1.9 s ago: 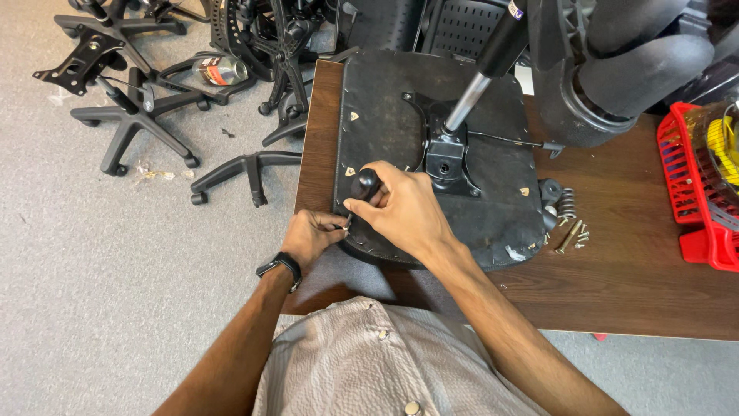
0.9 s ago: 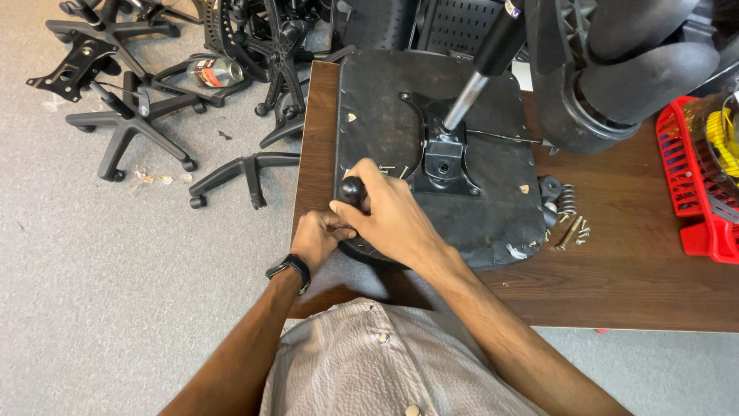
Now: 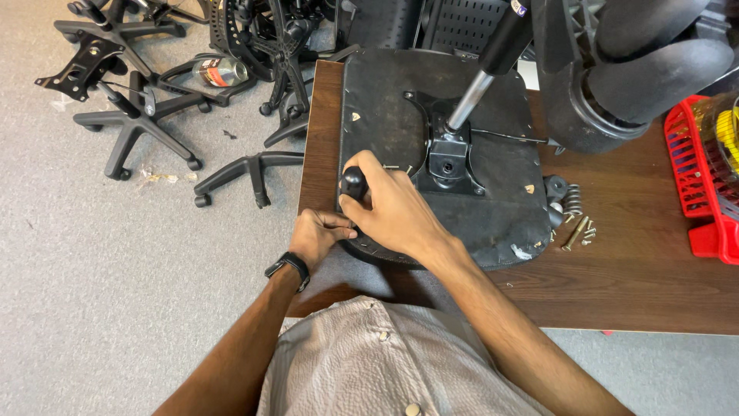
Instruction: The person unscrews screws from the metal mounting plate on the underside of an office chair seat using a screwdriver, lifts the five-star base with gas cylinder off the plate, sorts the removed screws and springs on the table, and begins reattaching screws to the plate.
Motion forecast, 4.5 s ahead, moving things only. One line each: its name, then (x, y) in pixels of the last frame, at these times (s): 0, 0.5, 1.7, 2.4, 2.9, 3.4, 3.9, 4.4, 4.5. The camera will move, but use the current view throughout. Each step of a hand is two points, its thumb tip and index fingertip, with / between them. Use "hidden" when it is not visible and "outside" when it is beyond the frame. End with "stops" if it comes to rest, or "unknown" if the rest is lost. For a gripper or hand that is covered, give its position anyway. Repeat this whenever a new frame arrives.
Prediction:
black-handled screwdriver: (353, 186) (365, 183) (363, 190) (362, 189) (359, 189) (355, 192) (362, 189) (362, 200) (363, 199)
right hand: (343, 198)/(356, 178) (349, 196)/(361, 169) (345, 201)/(368, 185) (343, 205)/(353, 194) (343, 206)/(356, 191) (344, 212)/(349, 191) (354, 212)/(357, 185) (359, 219)/(356, 189) (353, 220)/(362, 192)

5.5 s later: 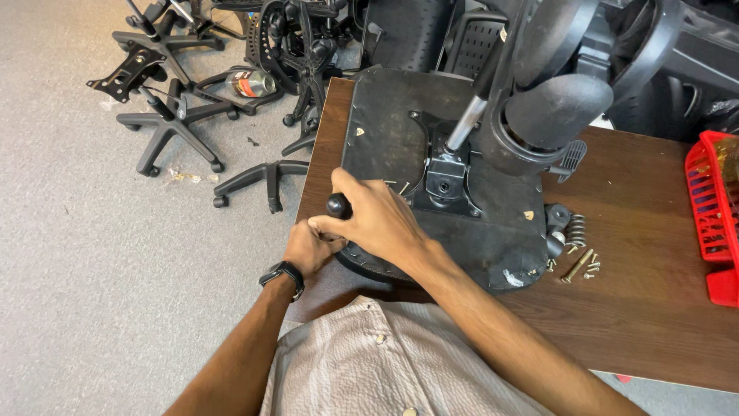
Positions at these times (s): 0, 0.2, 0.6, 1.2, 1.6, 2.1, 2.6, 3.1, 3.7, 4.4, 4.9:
black-handled screwdriver: (338, 208) (335, 205) (337, 208) (332, 203) (337, 201) (331, 199) (329, 193) (331, 193) (331, 189) (343, 194) (345, 193)
right hand: (319, 223)/(344, 203) (323, 219)/(320, 191) (320, 222)/(316, 196) (314, 216)/(323, 201) (319, 212)/(319, 188) (320, 214)/(325, 190) (319, 207)/(323, 182) (322, 202)/(323, 171) (317, 198)/(336, 179) (321, 197)/(350, 189) (323, 200)/(353, 195)

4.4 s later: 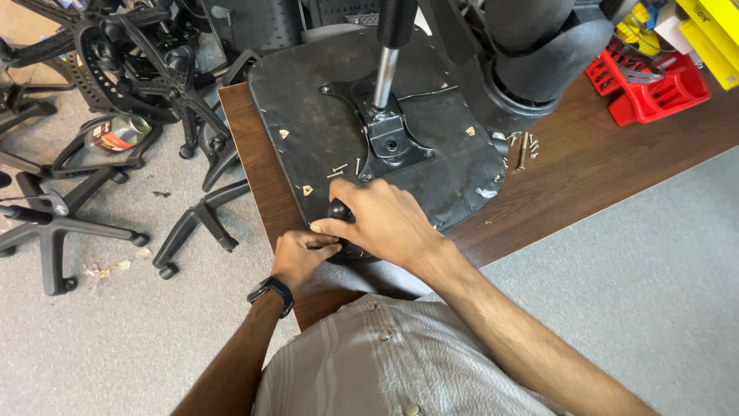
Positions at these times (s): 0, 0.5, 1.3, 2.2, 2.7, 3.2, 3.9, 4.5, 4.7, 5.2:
black-handled screwdriver: (338, 211) (339, 209) (325, 214) (333, 213) (326, 216) (321, 218) (321, 217) (320, 208) (314, 212) (326, 214)
left hand: (335, 249)/(331, 241) (336, 249)/(332, 239) (334, 249)/(331, 239) (336, 251)/(331, 243) (334, 252)/(330, 245) (337, 254)/(332, 245) (335, 253)/(336, 243) (344, 223)/(336, 175) (341, 221)/(324, 180) (337, 231)/(328, 210)
right hand: (322, 226)/(341, 203) (324, 227)/(345, 207) (315, 228)/(317, 199) (316, 234)/(321, 203) (309, 237)/(328, 208) (308, 237)/(321, 217) (311, 227)/(297, 200) (319, 215)/(322, 193) (318, 216)/(306, 200) (325, 224)/(312, 207)

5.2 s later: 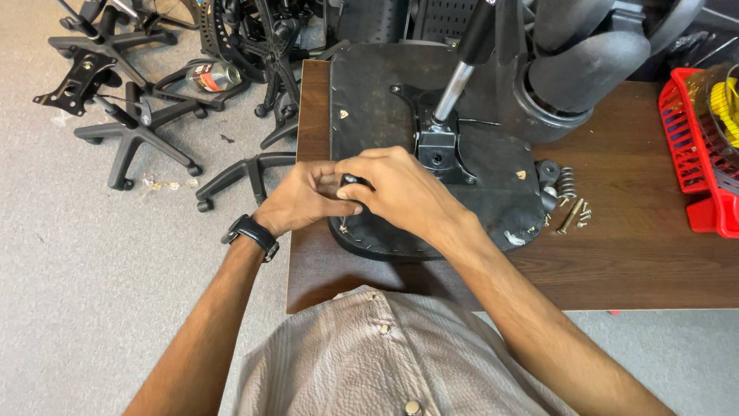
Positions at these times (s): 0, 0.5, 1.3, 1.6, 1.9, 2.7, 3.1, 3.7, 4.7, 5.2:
black-handled screwdriver: (350, 185) (353, 181) (352, 191) (342, 203) (345, 202) (347, 190) (350, 179) (347, 186) (351, 179) (353, 182)
left hand: (355, 206)/(354, 186) (356, 204)/(359, 185) (359, 211)/(355, 205) (358, 216)/(354, 214) (357, 215)/(349, 215) (349, 225)/(344, 215) (348, 225)/(352, 214) (347, 226)/(348, 219) (343, 228)/(345, 218) (341, 229)/(342, 221)
right hand: (344, 190)/(338, 172) (342, 192)/(342, 175) (342, 200)/(344, 183) (348, 201)/(337, 187) (351, 211)/(344, 194) (338, 201)/(347, 184) (338, 192)/(359, 176) (329, 194)/(351, 174) (336, 192)/(350, 170) (339, 187)/(354, 178)

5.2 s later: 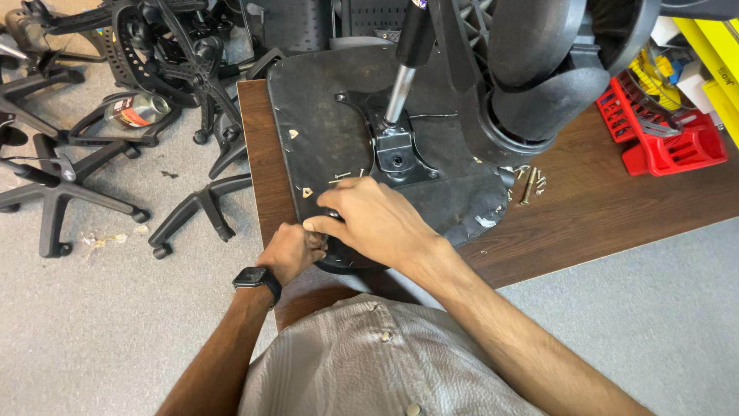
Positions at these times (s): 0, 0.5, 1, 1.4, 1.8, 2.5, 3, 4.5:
black-handled screwdriver: (329, 216) (321, 214) (309, 220) (320, 213) (321, 211) (314, 211) (311, 216) (317, 211)
left hand: (323, 255)/(322, 246) (322, 252)/(322, 242) (322, 254)/(317, 247) (323, 254)/(318, 251) (324, 253)/(321, 249) (322, 245)/(318, 221) (324, 242)/(324, 215) (318, 236)/(320, 216)
right hand: (317, 226)/(329, 212) (310, 224)/(313, 200) (305, 231)/(304, 216) (311, 224)/(320, 209) (309, 226)/(319, 204) (286, 224)/(331, 209) (312, 232)/(317, 211) (302, 227)/(293, 203)

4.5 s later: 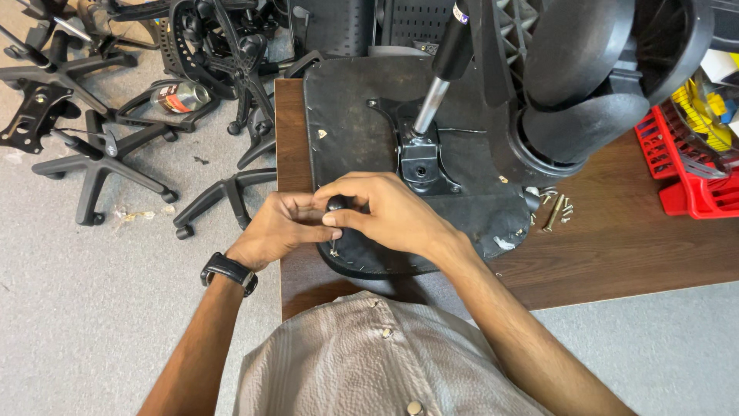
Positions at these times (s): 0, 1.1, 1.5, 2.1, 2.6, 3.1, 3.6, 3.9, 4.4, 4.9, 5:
right hand: (321, 223)/(314, 199) (330, 225)/(328, 204) (327, 222)/(326, 201) (330, 227)/(326, 205) (331, 232)/(323, 205) (333, 236)/(326, 210) (330, 237)/(325, 208) (333, 236)/(332, 208) (330, 233)/(324, 207) (332, 233)/(327, 212) (333, 232)/(330, 211)

